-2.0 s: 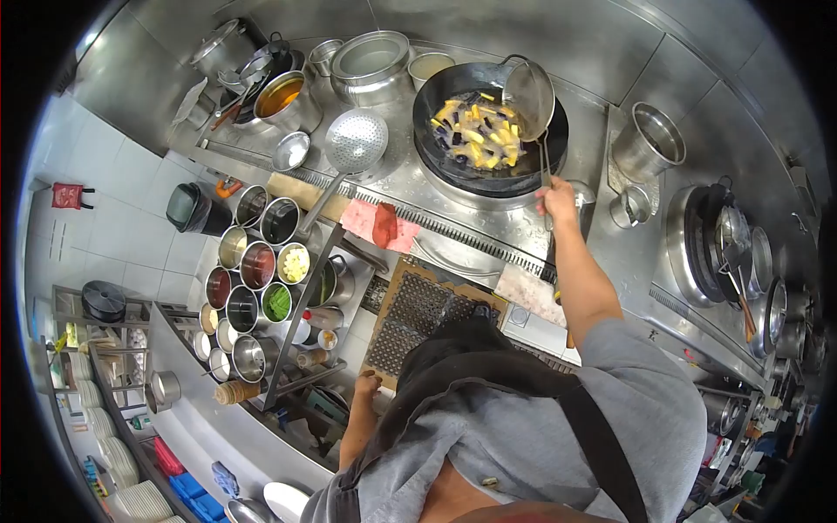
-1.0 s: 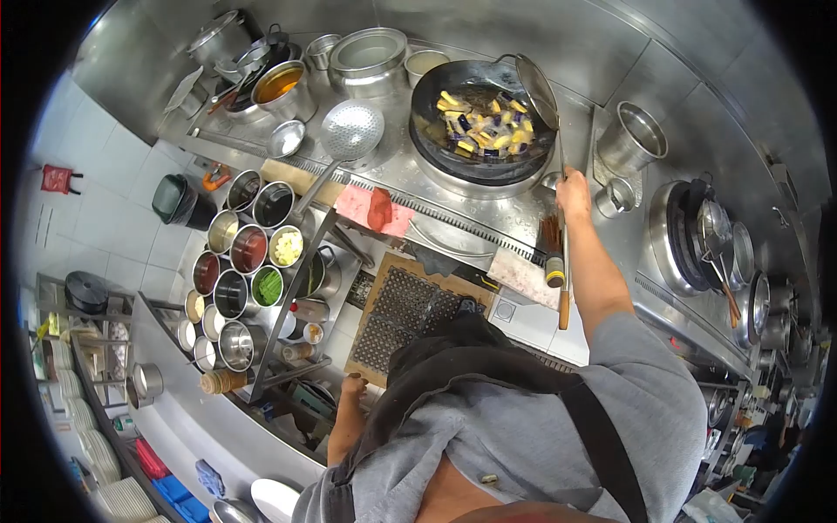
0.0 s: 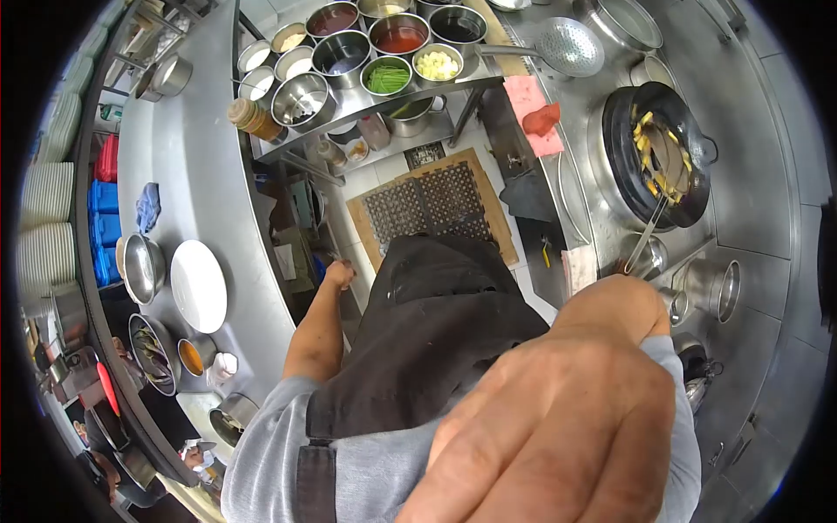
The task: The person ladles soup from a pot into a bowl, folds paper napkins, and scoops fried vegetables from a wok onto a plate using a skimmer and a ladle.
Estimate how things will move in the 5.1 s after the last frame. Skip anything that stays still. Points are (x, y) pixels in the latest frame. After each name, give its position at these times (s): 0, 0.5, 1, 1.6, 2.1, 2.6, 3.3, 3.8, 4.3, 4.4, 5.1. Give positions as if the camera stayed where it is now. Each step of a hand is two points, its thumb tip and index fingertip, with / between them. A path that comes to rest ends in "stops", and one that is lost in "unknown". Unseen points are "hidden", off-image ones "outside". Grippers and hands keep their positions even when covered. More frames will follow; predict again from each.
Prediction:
left hand: (352, 272)/(351, 265) (360, 289)/(359, 287) (333, 231)/(325, 225) (406, 341)/(406, 343) (340, 314)/(337, 306) (471, 421)/(471, 419) (548, 469)/(548, 467) outside/(557, 521) (534, 522)/(534, 518) outside outside
right hand: (572, 519)/outside (498, 240)/(500, 241) (472, 209)/(473, 209) (461, 173)/(462, 170) (439, 195)/(436, 188) (372, 270)/(368, 267) (441, 502)/(438, 502) outside outside outside outside

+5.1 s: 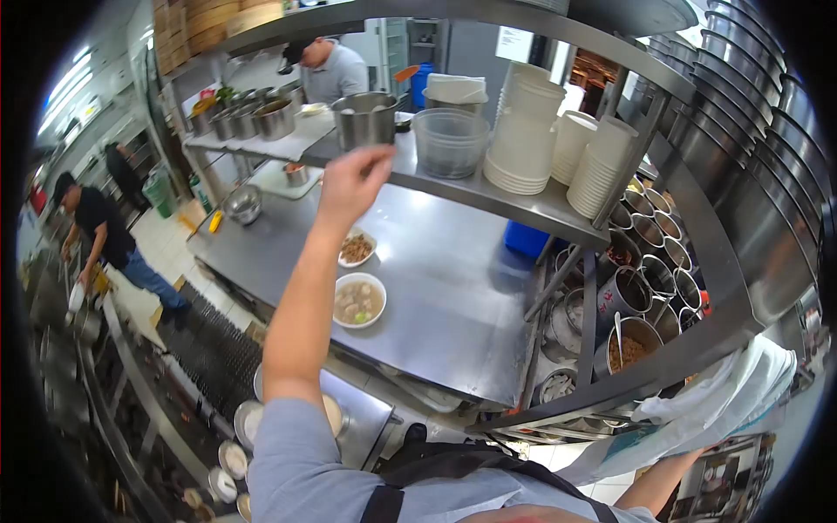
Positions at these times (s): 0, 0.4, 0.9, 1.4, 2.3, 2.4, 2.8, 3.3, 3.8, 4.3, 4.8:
white paper napkin: (455, 86) (455, 86) (466, 90) (463, 88) (460, 79) (456, 71) (444, 47) (566, 481) outside (710, 465) (725, 393)
left hand: (388, 164)/(389, 154) (454, 69)/(456, 69) (451, 83)/(454, 79) (449, 79)/(448, 78) (452, 52)/(448, 50) (449, 46)/(444, 45) (426, 31)/(422, 31) (581, 448)/(585, 434) outside (720, 449)/(724, 439) (729, 375)/(727, 373)
right hand: (732, 404)/(742, 391) (641, 485)/(642, 483) (544, 518)/(543, 522) (547, 509)/(547, 514) (537, 514)/(537, 518) (536, 513)/(536, 516) (534, 510)/(535, 513) (569, 522)/(570, 519) outside (715, 480)/(714, 474) (734, 396)/(742, 387)

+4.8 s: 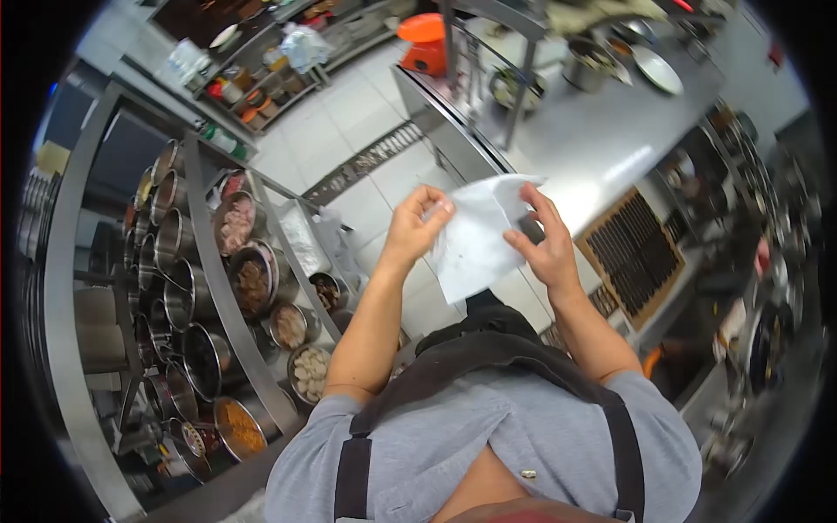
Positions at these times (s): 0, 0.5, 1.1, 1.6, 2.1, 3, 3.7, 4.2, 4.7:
white paper napkin: (480, 235) (325, 116) (284, 38) outside outside outside outside outside outside
left hand: (449, 207)/(445, 205) (304, 112)/(300, 113) (276, 36)/(278, 38) outside outside outside outside outside outside
right hand: (505, 235)/(525, 189) (332, 101)/(329, 100) (292, 27)/(291, 22) outside outside outside outside outside outside

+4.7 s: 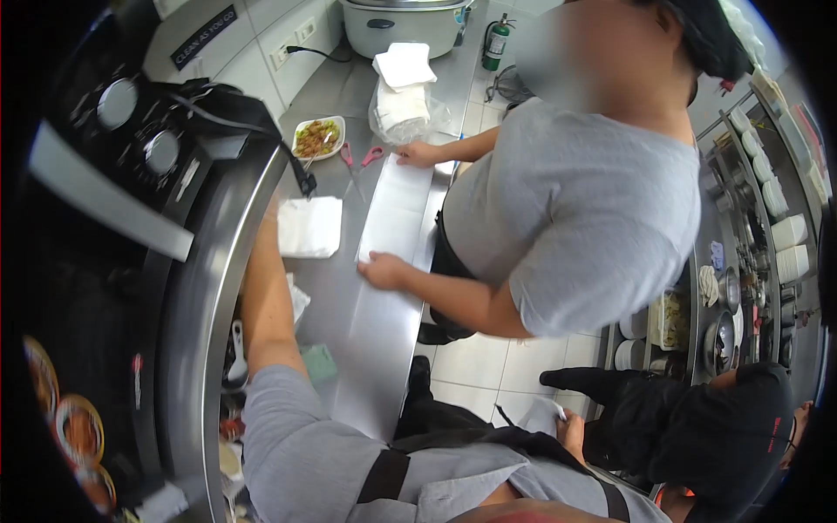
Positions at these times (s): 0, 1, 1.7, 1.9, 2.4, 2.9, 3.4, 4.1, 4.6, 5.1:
white paper napkin: (540, 417) outside outside outside outside outside (725, 477) (742, 426) (736, 418) (729, 417)
small white bowl: hidden outside outside outside outside (717, 474) (728, 427) (742, 422) (735, 418) (728, 414)
left hand: (270, 169)/(263, 167) outside outside outside outside (719, 473)/(718, 470) (724, 436)/(724, 432) (741, 425)/(738, 426) (733, 419)/(733, 418) (729, 421)/(724, 419)
right hand: (559, 420)/(559, 415) (571, 519)/(572, 513) outside outside outside outside (725, 478)/(725, 476) (753, 423)/(750, 424) (744, 408)/(742, 410) (742, 390)/(740, 391)

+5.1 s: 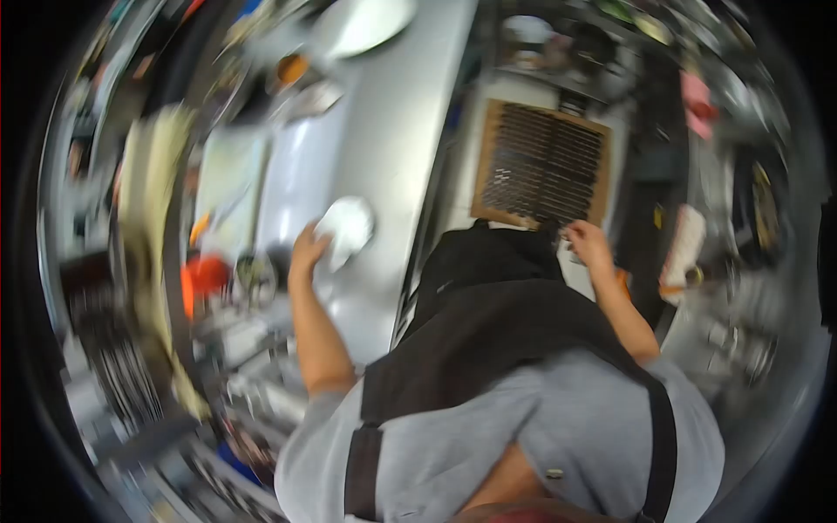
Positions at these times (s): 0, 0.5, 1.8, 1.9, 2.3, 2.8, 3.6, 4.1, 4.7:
wire mesh strainer: (767, 210) (767, 210) (767, 210) (766, 209) (761, 214) (766, 222) (784, 240) (768, 238) (775, 200)
white paper napkin: (345, 228) (400, 166) outside outside outside outside outside outside hidden
small white bowl: (349, 222) (377, 174) outside outside outside outside outside outside hidden
fried eggplant pieces: (761, 206) (761, 206) (761, 206) (761, 206) (761, 206) (761, 206) (761, 206) (767, 197) (781, 172)
left hand: (327, 234)/(321, 223) (368, 182)/(359, 173) outside outside outside outside outside (668, 10)/(667, 1) (697, 57)/(694, 53)
right hand: (565, 231)/(565, 233) (644, 218)/(653, 217) (754, 192)/(759, 194) (755, 218)/(765, 224) (731, 241)/(748, 241) (729, 243)/(744, 247) (759, 264)/(765, 268) (755, 238)/(754, 238) (765, 205)/(764, 203)

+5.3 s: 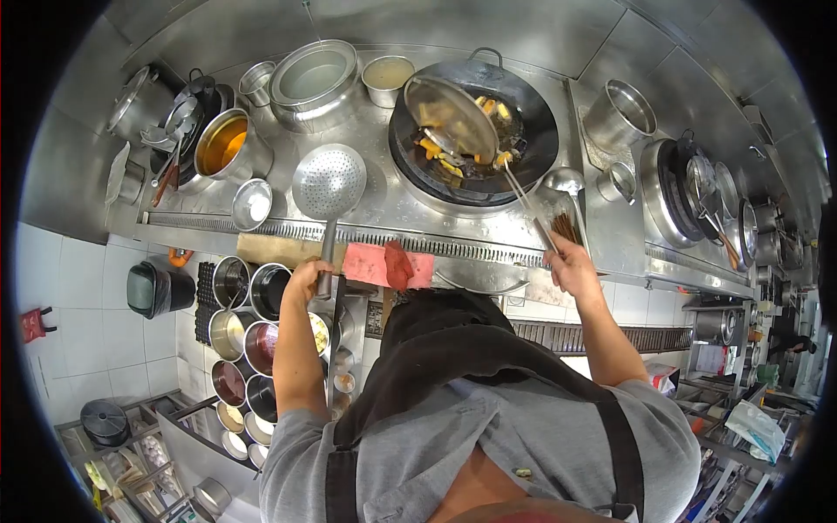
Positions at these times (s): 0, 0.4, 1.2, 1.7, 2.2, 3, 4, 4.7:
wire mesh strainer: (452, 120) (541, 118) (526, 121) (471, 113) (437, 114) (537, 102) (432, 123) (515, 111)
perforated steel skimmer: (328, 182) (330, 190) (333, 180) (358, 158) (375, 177) (364, 183) (383, 193) (376, 189)
fried eggplant pieces: (463, 141) (483, 137) (483, 137) (457, 128) (415, 134) (373, 184) (396, 185) (383, 191)
left hand: (329, 269)/(329, 269) (339, 277)/(338, 277) (346, 281)/(340, 275) (361, 258)/(356, 250) (373, 277)/(367, 268) (365, 291)/(361, 281) (379, 298)/(375, 288) (369, 295)/(368, 286)
right hand: (554, 256)/(545, 235) (580, 232)/(580, 213) (543, 224)/(540, 217) (520, 224)/(512, 214) (526, 247)/(515, 230) (584, 212)/(580, 196) (526, 258)/(514, 240) (562, 228)/(559, 214)

